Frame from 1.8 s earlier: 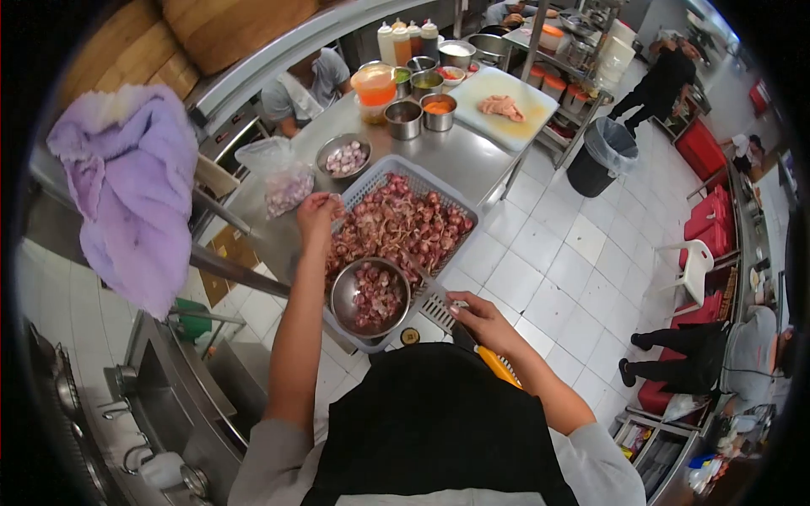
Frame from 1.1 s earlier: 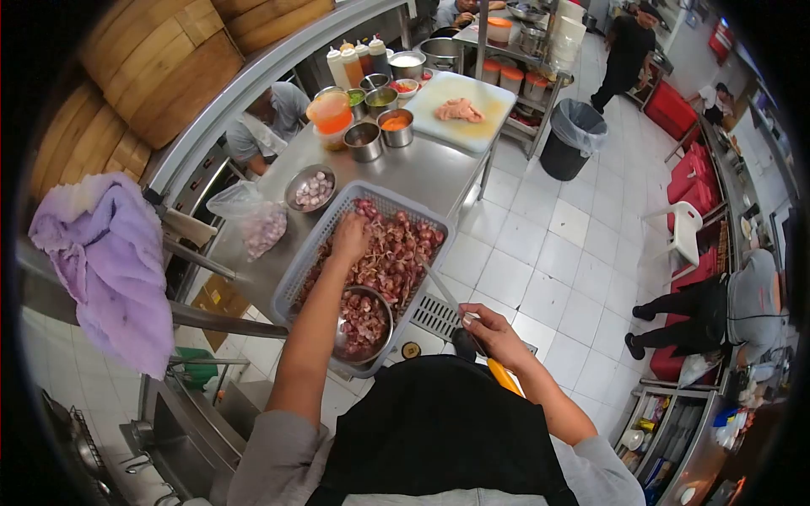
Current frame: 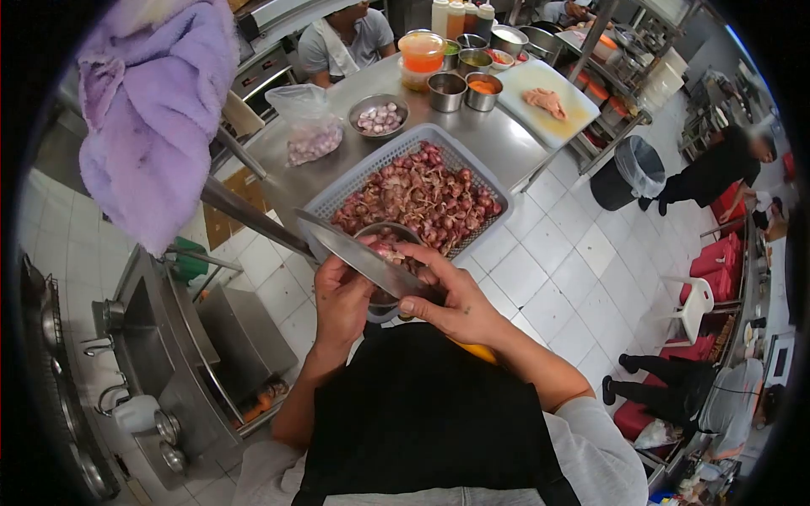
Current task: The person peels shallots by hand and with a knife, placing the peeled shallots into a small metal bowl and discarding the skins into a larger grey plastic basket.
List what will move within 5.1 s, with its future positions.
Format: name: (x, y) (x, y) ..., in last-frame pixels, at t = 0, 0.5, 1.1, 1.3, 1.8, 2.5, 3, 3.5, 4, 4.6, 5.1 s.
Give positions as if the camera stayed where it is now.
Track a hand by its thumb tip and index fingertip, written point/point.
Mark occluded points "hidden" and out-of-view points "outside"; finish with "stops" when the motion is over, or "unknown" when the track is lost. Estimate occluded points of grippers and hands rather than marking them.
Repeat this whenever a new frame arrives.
knife with yellow handle: (397, 282) (403, 281) (425, 267) (423, 266) (399, 280) (386, 288) (416, 299) (416, 274) (392, 293) (411, 297) (391, 294)
small purple shallot: (406, 256) (412, 269) (391, 263) (380, 261) hidden hidden (390, 280) (369, 272) (371, 272) (374, 273) (372, 266)
left hand: (374, 269)/(371, 241) (395, 278)/(394, 255) (384, 271)/(384, 244) (372, 268)/(376, 245) (368, 268)/(369, 244) (367, 283)/(369, 262) (381, 288)/(382, 270) (367, 277)/(363, 260) stops
right hand: (403, 308)/(400, 250) (412, 302)/(420, 261) (426, 253)/(414, 255) (420, 254)/(409, 247) (401, 295)/(400, 253) (390, 305)/(395, 259) (399, 277)/(407, 272) (405, 248)/(404, 261) (387, 302)/(380, 261) (407, 289)/(390, 261) (395, 315)/(386, 261)

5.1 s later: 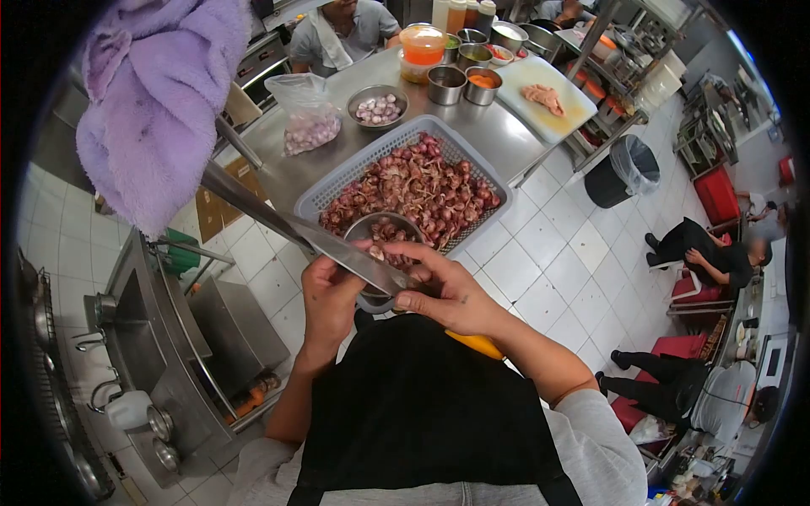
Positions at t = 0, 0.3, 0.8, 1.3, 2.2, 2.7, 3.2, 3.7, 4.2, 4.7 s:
knife with yellow handle: (395, 282) (391, 282) (426, 284) (394, 285) (402, 289) (417, 273) (393, 290) (403, 285) (402, 295) (402, 292)
small purple shallot: (375, 254) (369, 255) (369, 262) (368, 265) (366, 270) (370, 265) (368, 260) (369, 270) (367, 277) (366, 270)
right hand: (399, 303)/(390, 248) (396, 300)/(386, 252) (420, 270)/(408, 234) (404, 306)/(387, 259) (404, 298)/(386, 261) (420, 271)/(400, 244) (396, 310)/(384, 258) (404, 300)/(388, 253) (403, 305)/(384, 261) (402, 298)/(382, 261)

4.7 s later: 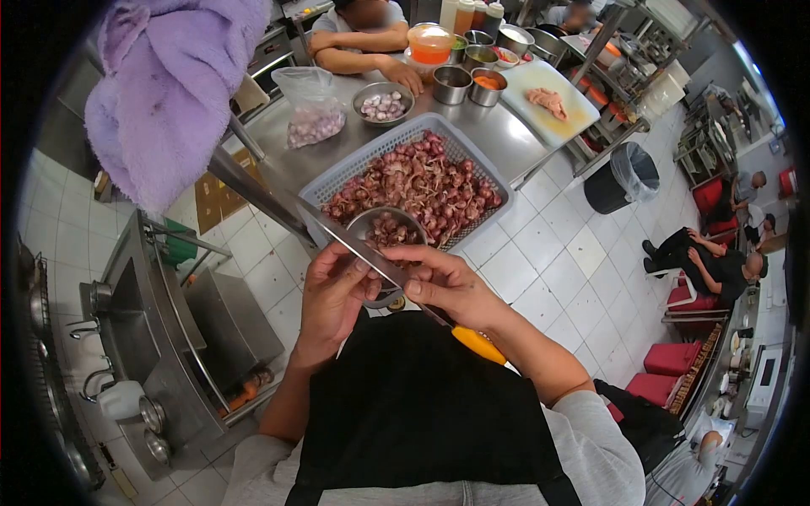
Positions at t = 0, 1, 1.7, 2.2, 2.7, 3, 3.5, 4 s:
knife with yellow handle: (406, 283) (430, 269) (414, 267) (422, 274) (486, 306) (521, 310) (525, 303) (511, 297)
small purple shallot: (370, 261) (368, 247) (370, 249) (332, 259) (365, 142) hidden hidden hidden
left hand: (360, 260)/(363, 246) (369, 253)/(369, 228) (370, 259)/(371, 237) (331, 249)/(336, 242) (359, 124)/(366, 131) (391, 86)/(389, 76) (436, 153)/(438, 145) (437, 156)/(436, 146)
right hand: (406, 289)/(387, 252) (427, 260)/(407, 225) (418, 269)/(397, 232) (412, 268)/(407, 246) (483, 284)/(470, 270) (524, 299)/(514, 283) (528, 296)/(518, 278) (514, 283)/(502, 265)

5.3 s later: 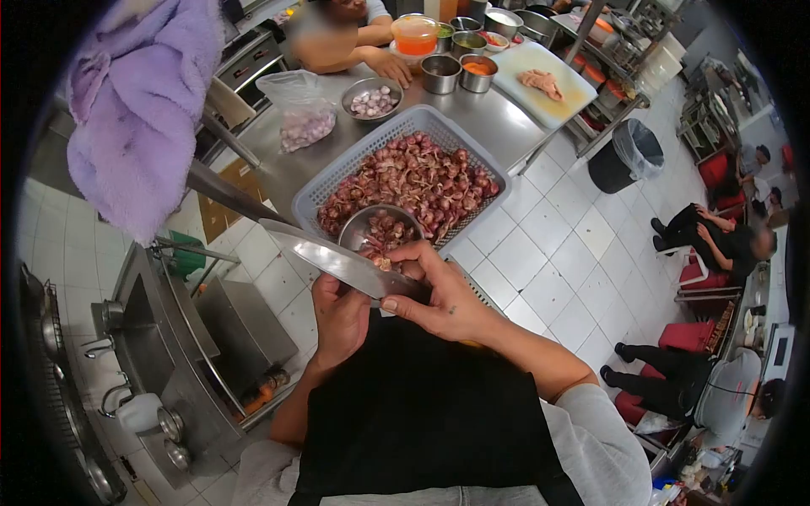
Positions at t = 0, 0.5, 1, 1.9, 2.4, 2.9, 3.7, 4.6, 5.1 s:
knife with yellow handle: (382, 283) (408, 259) (418, 269) (389, 275) (407, 261) (412, 264) (414, 257) (388, 266) (411, 273)
small reddish shallot: (381, 263) (388, 259) (358, 261) (378, 252) (382, 258) (370, 254) (366, 246) (372, 241) (371, 250)
left hand: (370, 281)/(368, 258) (374, 264)/(381, 244) (345, 267)/(353, 245) (370, 264)/(372, 245) (369, 262)/(379, 240) (357, 256)/(360, 237) (357, 247)/(363, 231) (354, 248)/(365, 229) (360, 253)/(369, 237)
right hand: (388, 302)/(396, 257) (408, 245)/(407, 257) (399, 241)/(399, 238) (394, 291)/(397, 252) (404, 245)/(404, 254) (405, 249)/(407, 245) (406, 249)/(399, 226) (391, 280)/(381, 235) (403, 264)/(387, 245)

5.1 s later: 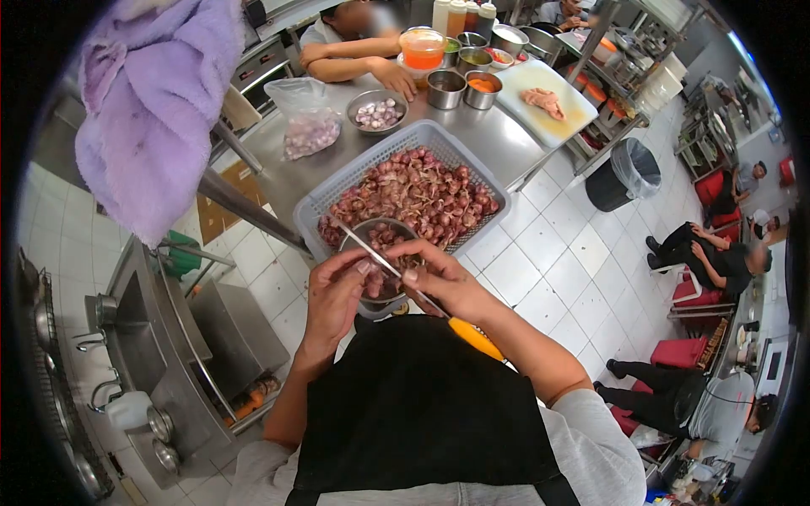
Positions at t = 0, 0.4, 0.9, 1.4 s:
knife with yellow handle: (413, 287) (403, 290) (423, 288) (423, 275)
right hand: (405, 279)/(391, 260) (403, 292)/(387, 259) (416, 273)/(395, 260) (424, 265)/(404, 254)

